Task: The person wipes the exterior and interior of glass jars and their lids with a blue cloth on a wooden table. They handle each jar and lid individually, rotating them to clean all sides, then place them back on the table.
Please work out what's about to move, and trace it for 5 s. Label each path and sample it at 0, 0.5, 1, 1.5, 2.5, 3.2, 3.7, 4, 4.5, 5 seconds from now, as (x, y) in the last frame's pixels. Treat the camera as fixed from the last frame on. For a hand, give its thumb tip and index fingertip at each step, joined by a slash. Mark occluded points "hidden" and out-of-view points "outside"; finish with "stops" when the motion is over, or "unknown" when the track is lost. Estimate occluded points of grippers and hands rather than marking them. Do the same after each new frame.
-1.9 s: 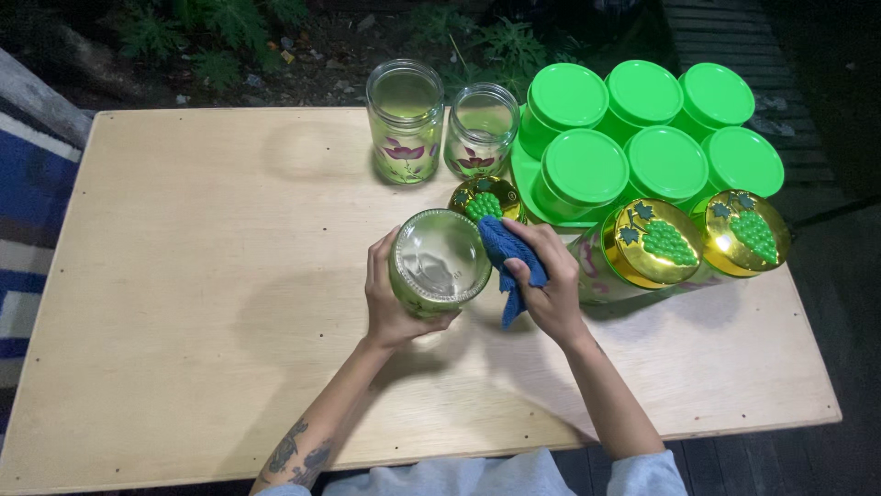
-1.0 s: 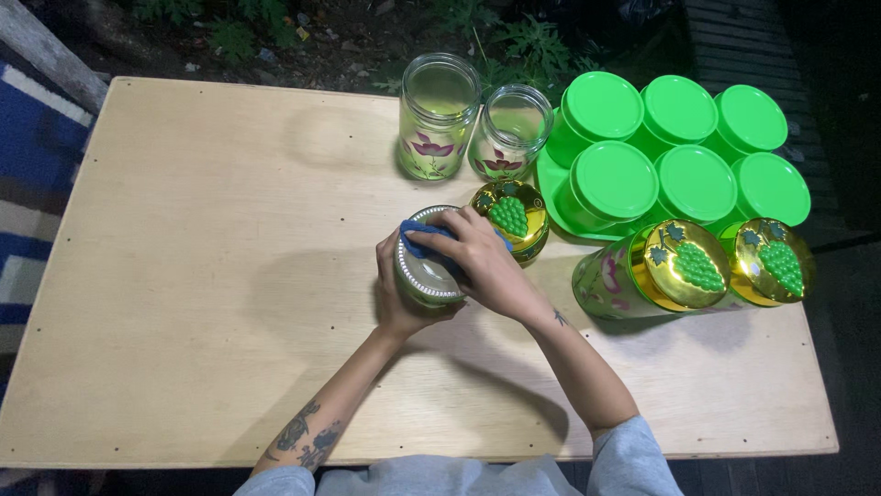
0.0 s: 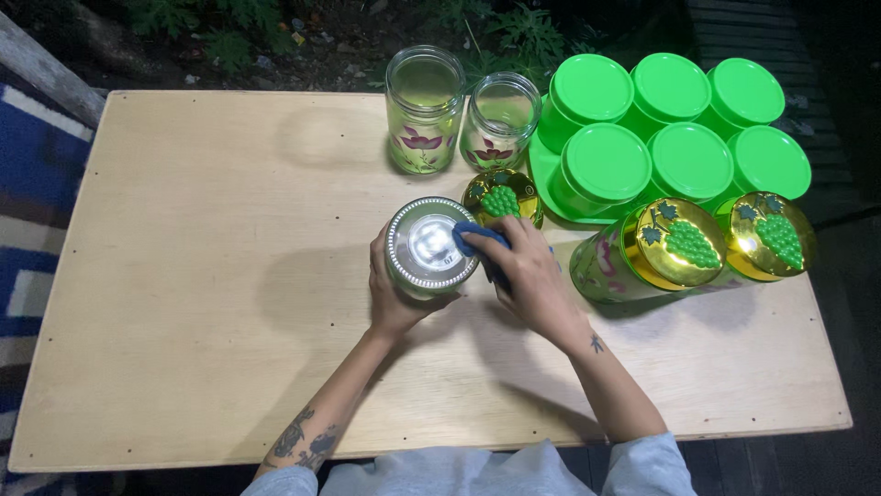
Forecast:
green-tinted glass jar with purple flowers: (431, 252) (429, 257) (438, 250) (446, 258) (470, 280) (482, 284) (475, 286) (449, 263) (443, 262) (441, 257)
blue cloth: (479, 244) (409, 208) (492, 217) (464, 280) (517, 224) (492, 221) (489, 211) (496, 213) (494, 242) (487, 275)
left hand: (463, 295)/(393, 223) (464, 296)/(396, 226) (466, 275)/(401, 203) (436, 243)/(433, 198) (415, 234)/(465, 233) (468, 374)/(439, 236) (484, 348)/(424, 259) (464, 315)/(372, 203) (455, 296)/(388, 203) (456, 294)/(396, 209)
right hand: (495, 271)/(468, 232) (425, 230)/(396, 202) (494, 216)/(493, 187) (462, 301)/(449, 279) (522, 222)/(513, 193) (502, 217)/(481, 211) (500, 219)/(487, 195) (514, 233)/(494, 209) (509, 238)/(503, 210) (500, 271)/(505, 238)

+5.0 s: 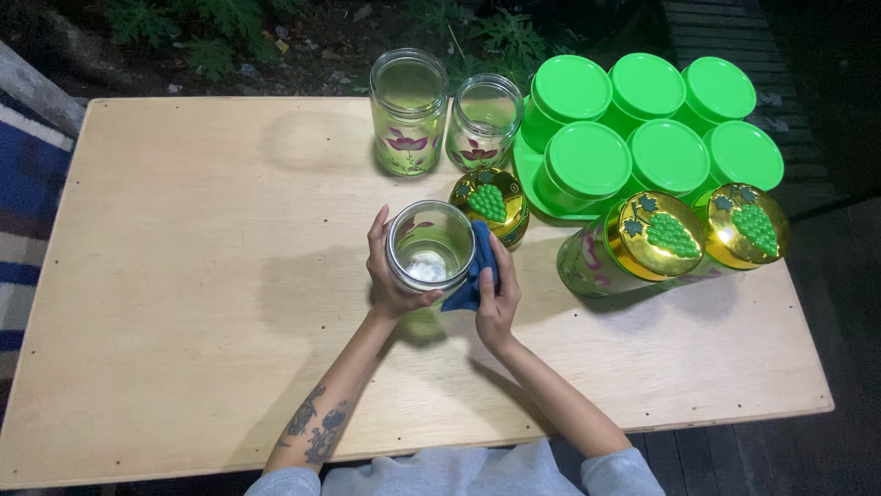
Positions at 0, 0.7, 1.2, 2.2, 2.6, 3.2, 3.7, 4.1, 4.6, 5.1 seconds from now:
blue cloth: (475, 270) (450, 174) (357, 222) (405, 239) (413, 206) (396, 258) (398, 254) (396, 213) (391, 239) (386, 249)
left hand: (445, 289)/(384, 208) (310, 246)/(363, 187) (340, 218)/(345, 173) (390, 244)/(393, 210) (405, 196)/(431, 179) (453, 301)/(447, 269) (397, 281)/(393, 221) (388, 223)/(420, 224) (383, 247)/(388, 201) (407, 208)/(436, 217)
right hand: (488, 266)/(492, 234) (444, 179)/(449, 147) (423, 256)/(431, 196) (503, 223)/(488, 182) (495, 223)/(481, 184) (487, 224)/(473, 185) (485, 221)/(469, 187) (485, 225)/(465, 195) stops

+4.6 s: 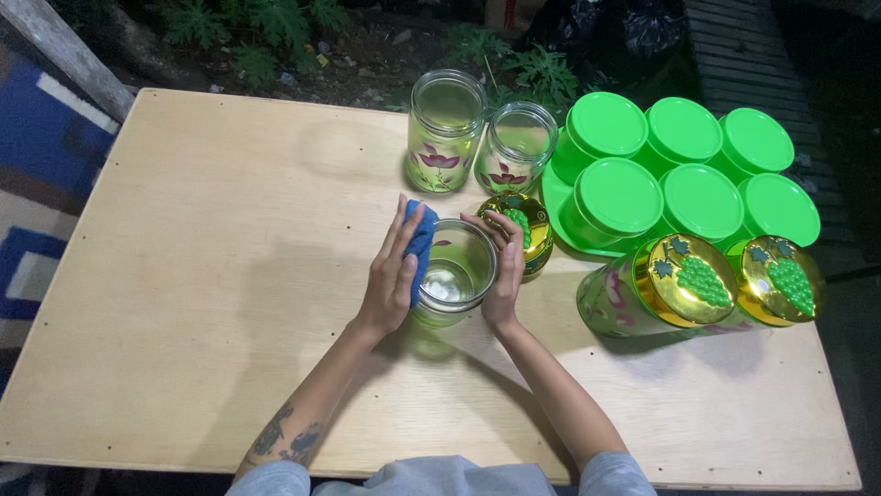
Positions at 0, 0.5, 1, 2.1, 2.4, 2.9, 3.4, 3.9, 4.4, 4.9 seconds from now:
green-tinted glass jar with purple flowers: (452, 273) (451, 273) (449, 281) (488, 256) (492, 248) (474, 258) (511, 235) (487, 243) (506, 213) (485, 227)
blue cloth: (418, 245) (413, 254) (407, 264) (479, 262) (473, 227) (434, 211) (476, 261) (449, 219) (456, 291) (414, 264)
left hand: (410, 252)/(419, 209) (432, 218)/(460, 230) (414, 300)/(404, 236) (504, 312)/(527, 270) (486, 248)/(475, 196) (425, 193)/(462, 208) (500, 277)/(467, 214) (443, 190)/(474, 209) (438, 245)/(467, 237) (408, 242)/(426, 240)
right hand: (511, 242)/(490, 213) (512, 243)/(492, 215) (509, 250)/(490, 220) (537, 256)/(501, 235) (520, 244)/(505, 217) (512, 259)/(501, 224) (543, 236)/(520, 213) (523, 243)/(523, 212) (514, 245)/(571, 199) (465, 271)/(536, 205)

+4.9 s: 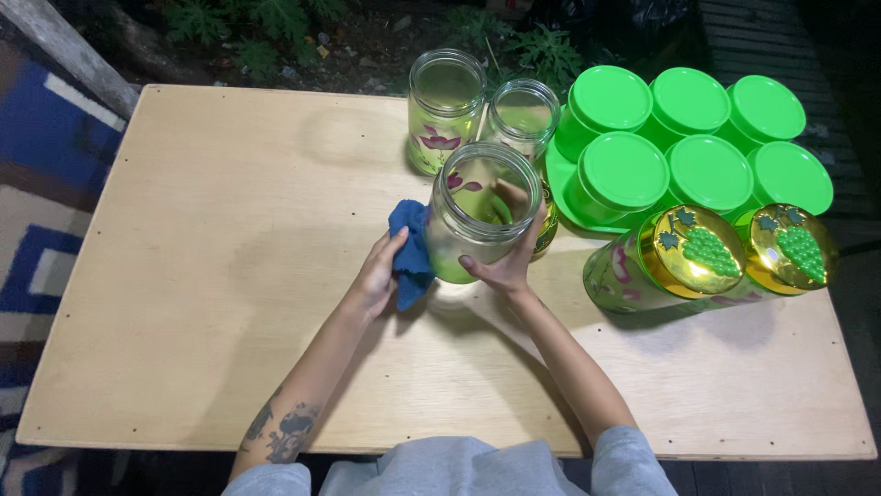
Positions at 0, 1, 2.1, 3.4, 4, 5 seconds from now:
green-tinted glass jar with purple flowers: (479, 211) (442, 251) (438, 248) (486, 279) (484, 273) (495, 278)
blue cloth: (410, 251) (431, 190) (488, 207) hidden (488, 243) (497, 281)
left hand: (404, 229)/(422, 227) (388, 169)/(442, 171) (443, 305)/(417, 183) (497, 339)/(511, 233) (481, 324)/(498, 213) (505, 339)/(529, 237)
right hand: (459, 255)/(529, 186) (429, 300)/(485, 220) (484, 199)/(491, 195) (500, 310)/(484, 301) (506, 288)/(492, 283) (498, 291)/(481, 277)

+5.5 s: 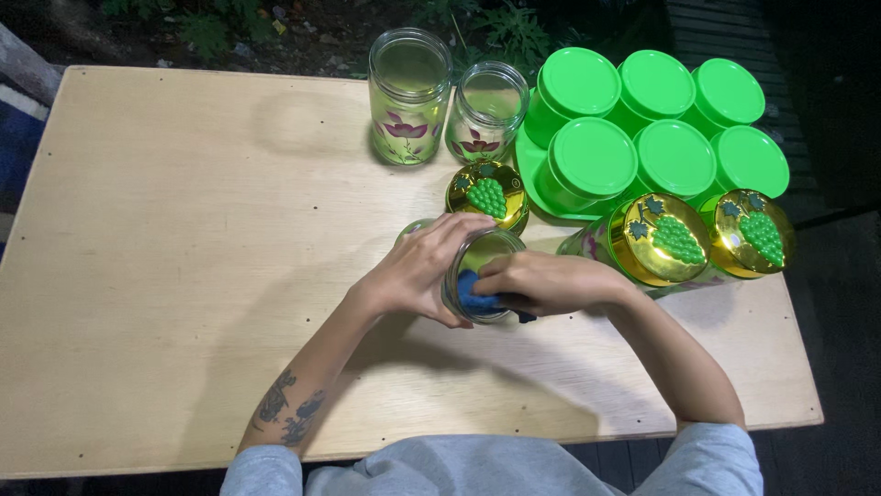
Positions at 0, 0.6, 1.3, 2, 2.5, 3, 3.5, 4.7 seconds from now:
green-tinted glass jar with purple flowers: (465, 269) (463, 254) (458, 268) (460, 259) (455, 258) (441, 253) (435, 251) (429, 218)
blue cloth: (479, 292) (446, 246) (429, 241) (521, 236) (456, 209) (497, 253) (473, 218) (475, 245)
left hand: (470, 327)/(490, 222) (460, 310)/(466, 200) (449, 320)/(453, 237) (459, 320)/(460, 208) (456, 311)/(445, 208) (450, 309)/(431, 207) (443, 303)/(413, 206) (444, 261)/(399, 176)
right hand: (505, 309)/(473, 299) (474, 287)/(433, 247) (462, 277)/(412, 263) (528, 255)/(524, 224) (474, 234)/(458, 206) (493, 252)/(506, 234) (492, 240)/(459, 198) (471, 251)/(482, 221)

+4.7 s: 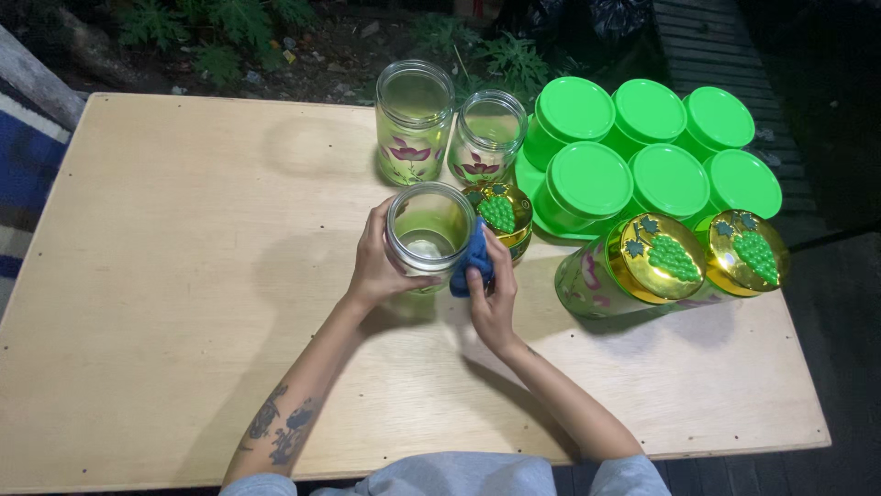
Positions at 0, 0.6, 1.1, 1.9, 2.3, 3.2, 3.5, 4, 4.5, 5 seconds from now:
green-tinted glass jar with purple flowers: (428, 237) (415, 227) (424, 229) (422, 228) (415, 226) (403, 242) (408, 260) (426, 266) (425, 247) (426, 247)
blue cloth: (472, 262) (482, 243) (434, 244) (449, 194) (458, 215) (464, 243) (456, 266) (470, 237) (469, 210) (437, 222)
left hand: (444, 278)/(398, 197) (417, 277)/(380, 178) (436, 272)/(392, 190) (439, 271)/(395, 186) (433, 247)/(392, 178) (375, 226)/(374, 200) (362, 224)/(404, 224) (372, 274)/(370, 203) (367, 227)/(401, 214) (376, 223)/(405, 215)
right hand: (468, 268)/(479, 238) (480, 248)/(483, 221) (433, 267)/(406, 245) (439, 181)/(448, 177) (472, 217)/(472, 184) (469, 236)/(462, 211) (470, 295)/(448, 217) (488, 227)/(451, 216) (490, 209)/(471, 190) (434, 226)/(434, 196)

